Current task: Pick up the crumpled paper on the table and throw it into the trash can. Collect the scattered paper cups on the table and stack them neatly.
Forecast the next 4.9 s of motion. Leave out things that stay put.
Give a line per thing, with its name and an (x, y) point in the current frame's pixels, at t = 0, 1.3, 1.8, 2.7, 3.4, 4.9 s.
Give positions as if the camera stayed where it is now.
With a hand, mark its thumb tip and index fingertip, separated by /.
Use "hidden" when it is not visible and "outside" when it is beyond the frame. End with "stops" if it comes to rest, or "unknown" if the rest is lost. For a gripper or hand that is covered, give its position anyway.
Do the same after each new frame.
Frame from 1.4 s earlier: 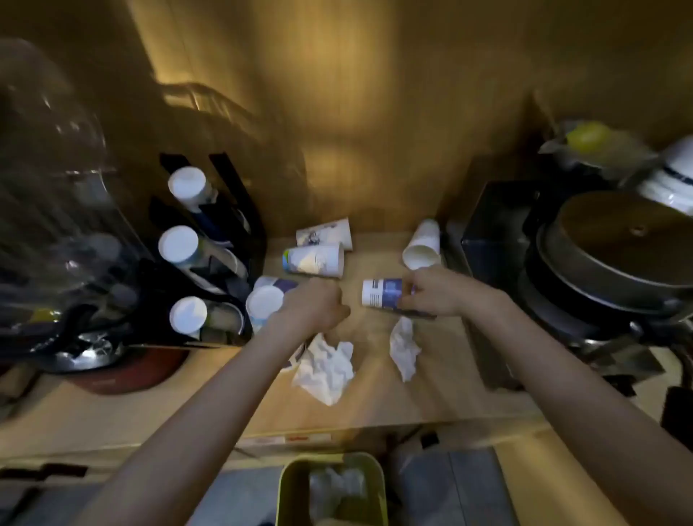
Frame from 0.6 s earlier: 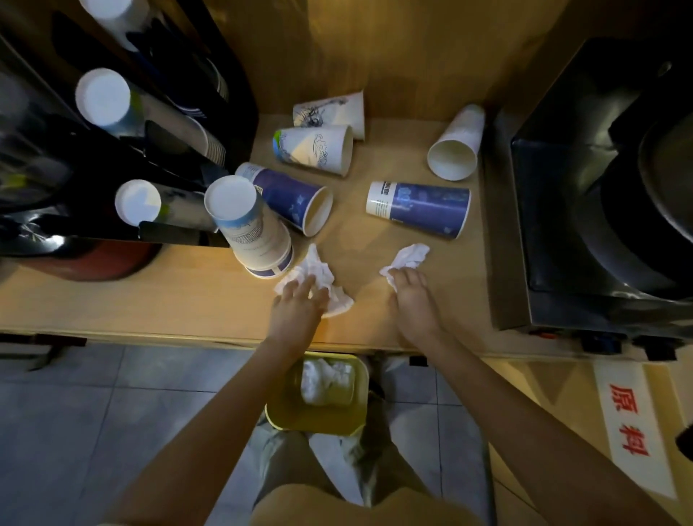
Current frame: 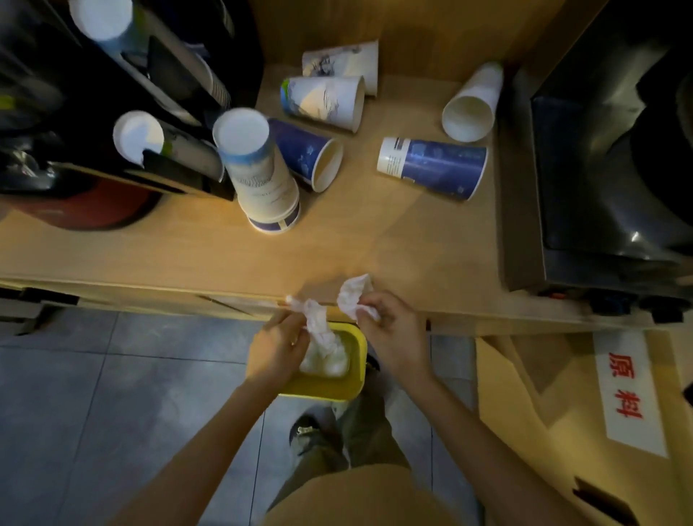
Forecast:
large crumpled white paper: (314, 322) (306, 359) (306, 359) hidden hidden hidden
small crumpled white paper: (354, 295) (325, 348) (325, 348) hidden hidden hidden
blue paper cup: (305, 154) (305, 154) (305, 154) (305, 154) (286, 129) (431, 142)
blue paper cup: (433, 166) (433, 166) (433, 166) (433, 166) (439, 160) (432, 137)
left hand: (309, 331)/(305, 332) (309, 372)/(305, 372) (294, 338)/(296, 340) (354, 205)/(350, 126) (315, 172)/(346, 125) (456, 169)/(414, 87)
right hand: (358, 310)/(354, 308) (334, 362)/(334, 353) (331, 338)/(335, 346) (431, 174)/(422, 186) (462, 131)/(459, 162) (403, 179)/(443, 135)

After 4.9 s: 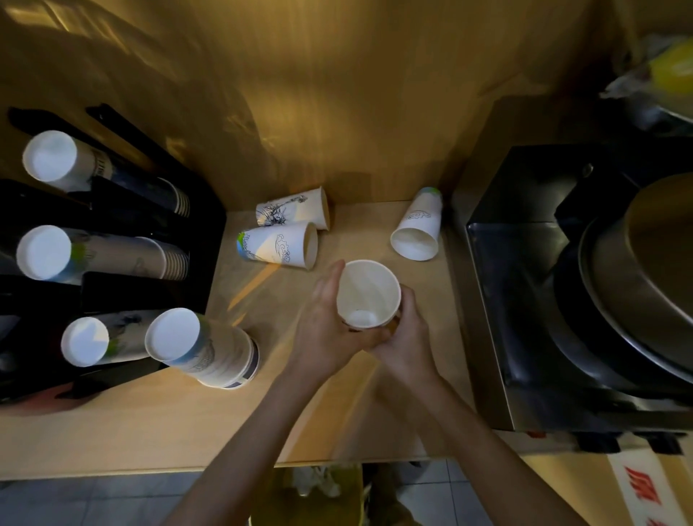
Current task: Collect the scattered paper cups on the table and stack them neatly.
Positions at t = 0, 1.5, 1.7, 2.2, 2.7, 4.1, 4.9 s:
white printed paper cup: (277, 245) (277, 239) (280, 245) (305, 234) (305, 240) (306, 234) (297, 237)
white printed paper cup: (418, 226) (414, 226) (408, 226) (350, 158) (308, 230) (310, 233) (301, 238)
white paper cup with black sketch: (293, 209) (293, 209) (293, 209) (293, 209) (293, 209) (294, 198) (303, 197)
left hand: (391, 332)/(342, 256) (298, 257)/(298, 214) (302, 268)/(300, 223) (327, 255)/(288, 231) (331, 258)/(289, 225) (330, 262)/(292, 230) (333, 261)/(295, 226)
right hand: (347, 337)/(380, 287) (427, 235)/(415, 208) (429, 215)/(426, 204) (393, 136)/(392, 124) (320, 200)/(311, 189) (310, 182)/(312, 196) (302, 231)/(308, 166)

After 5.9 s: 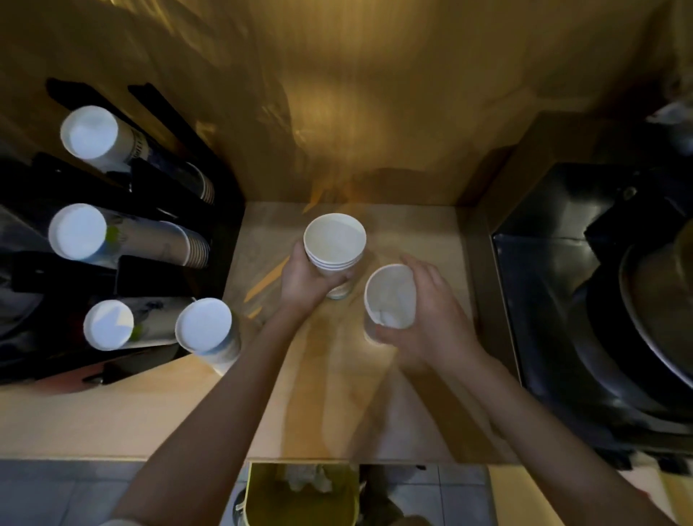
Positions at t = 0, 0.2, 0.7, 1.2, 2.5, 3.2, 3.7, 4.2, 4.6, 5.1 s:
blue paper cup: (387, 312) (407, 312) (422, 346) (420, 343) (449, 321) stops
blue paper cup: (391, 298) (420, 290) (437, 320) (435, 328) (450, 330) stops
white printed paper cup: (336, 264) (338, 293) (371, 335) (369, 341) (352, 349) stops
white printed paper cup: (336, 255) (337, 283) (371, 329) (369, 333) (353, 341) stops
white paper cup with black sketch: (335, 243) (335, 271) (371, 321) (369, 326) (353, 336) stops
white paper cup with blue base: (210, 333) (210, 333) (210, 333) (210, 333) (254, 357) (289, 386) (464, 274) (423, 279) (385, 282) (363, 315)
white paper cup with blue-green base: hidden hidden hidden hidden hidden hidden (214, 408) (220, 411) (218, 403) (232, 386)
nested pair of blue paper cups: (259, 356) (259, 356) (259, 356) (259, 356) (236, 357) (245, 341) (219, 376) (234, 402) (233, 408) (240, 400)
left hand: (352, 274)/(314, 238) (350, 305)/(311, 260) (375, 353)/(341, 299) (374, 362)/(336, 306) (201, 380)/(204, 367) (223, 392)/(198, 385) (185, 394)/(207, 363) (187, 431)/(237, 384) (177, 452)/(234, 378) (194, 432)/(244, 370)
right hand: (369, 331)/(398, 253) (400, 315)/(436, 241) (416, 348)/(448, 269) (408, 368)/(445, 264) (259, 378)/(300, 329) (344, 367)/(343, 345) (533, 313)/(493, 275) (419, 355)/(383, 296) (353, 337)/(395, 280) (351, 349)/(388, 275)

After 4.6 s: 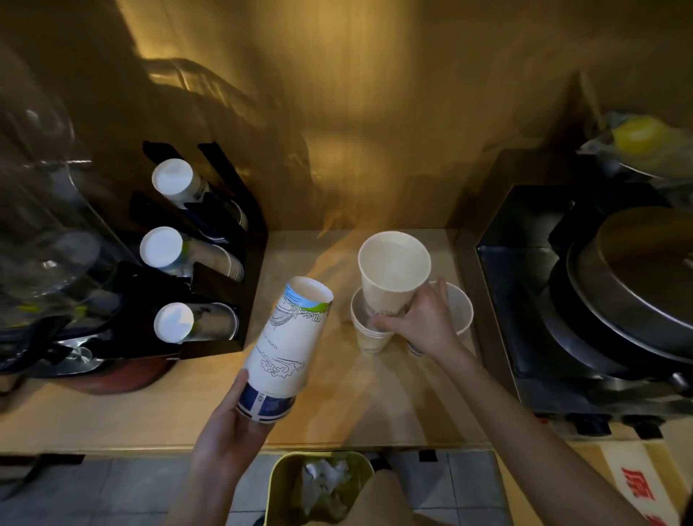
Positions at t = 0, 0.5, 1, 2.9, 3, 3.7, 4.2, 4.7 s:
white paper cup with blue base: (392, 275) (377, 302) stops
white paper cup with blue-green base: (289, 337) (295, 329) (312, 325) (373, 302) (373, 307) (374, 300) stops
nested pair of blue paper cups: (264, 403) (272, 395) (264, 375) hidden (283, 356) (332, 336) (431, 252) (459, 271)
left hand: (250, 391)/(276, 359) (262, 376)/(283, 353) (266, 354)/(277, 340) unknown
right hand: (369, 322)/(400, 279) (368, 332)/(394, 275) (363, 297)/(370, 256) (362, 325)/(394, 278) (362, 338)/(392, 283) (362, 360)/(354, 293) (440, 313)/(450, 269) (433, 314)/(455, 265)

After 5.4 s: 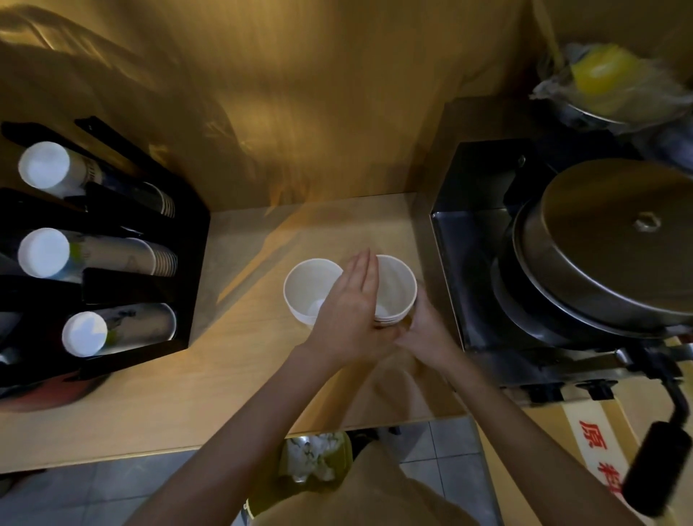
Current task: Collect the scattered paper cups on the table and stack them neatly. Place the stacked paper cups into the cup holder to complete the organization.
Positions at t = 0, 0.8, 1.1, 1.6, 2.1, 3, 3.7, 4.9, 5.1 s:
blue paper cup: (390, 306) (390, 283) (309, 229) outside outside outside (36, 161) (58, 171) (58, 171)
blue paper cup: (391, 300) (391, 276) (300, 218) outside outside hidden hidden hidden hidden
white printed paper cup: (313, 294) (313, 294) (313, 294) hidden hidden hidden hidden (333, 296) (329, 297)
white paper cup with black sketch: (313, 293) (313, 293) (313, 293) hidden hidden hidden hidden (334, 295) (331, 296)
nested pair of blue paper cups: (391, 289) (395, 257) (330, 186) outside outside (14, 162) hidden hidden hidden
left hand: (404, 325)/(374, 248) (406, 297)/(384, 222) (335, 225)/(303, 131) outside outside outside (31, 172)/(15, 139) (327, 318)/(295, 255) (327, 319)/(293, 260)
right hand: (370, 335)/(394, 277) (377, 314)/(405, 272) (328, 268)/(364, 208) (146, 139)/(156, 185) outside/(31, 27) (18, 190)/(44, 125) (59, 197)/(79, 163) (341, 298)/(317, 319) (333, 294)/(312, 313)

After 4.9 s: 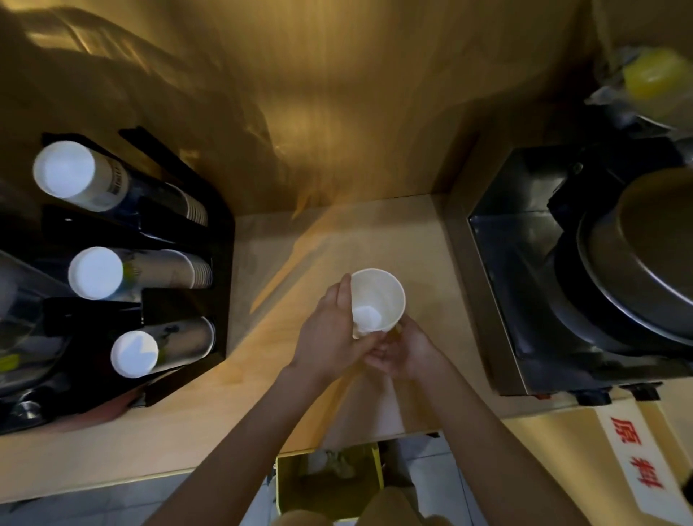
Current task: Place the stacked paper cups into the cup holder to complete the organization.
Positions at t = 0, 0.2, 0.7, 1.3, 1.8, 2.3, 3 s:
white printed paper cup: (376, 306) (372, 307) (350, 250) (176, 303) (136, 353) (144, 359) (153, 353)
white printed paper cup: (376, 304) (372, 305) (341, 257) (171, 311) hidden hidden hidden
white paper cup with black sketch: (377, 303) (374, 304) (334, 261) (165, 318) hidden hidden hidden
white paper cup with blue base: (377, 302) (374, 302) (327, 266) (159, 326) hidden hidden hidden
white paper cup with blue-green base: (377, 299) (374, 300) (312, 274) (107, 358) hidden hidden hidden
left hand: (385, 331)/(347, 267) (386, 333)/(345, 272) (329, 320)/(280, 259) (70, 383)/(69, 341) (30, 365)/(70, 343) (50, 363)/(87, 346) (95, 385)/(83, 332)
right hand: (387, 306)/(364, 329) (379, 303)/(359, 323) (360, 240)/(350, 245) (111, 382)/(158, 279) (51, 433)/(76, 363) (91, 410)/(118, 350) (121, 376)/(138, 341)

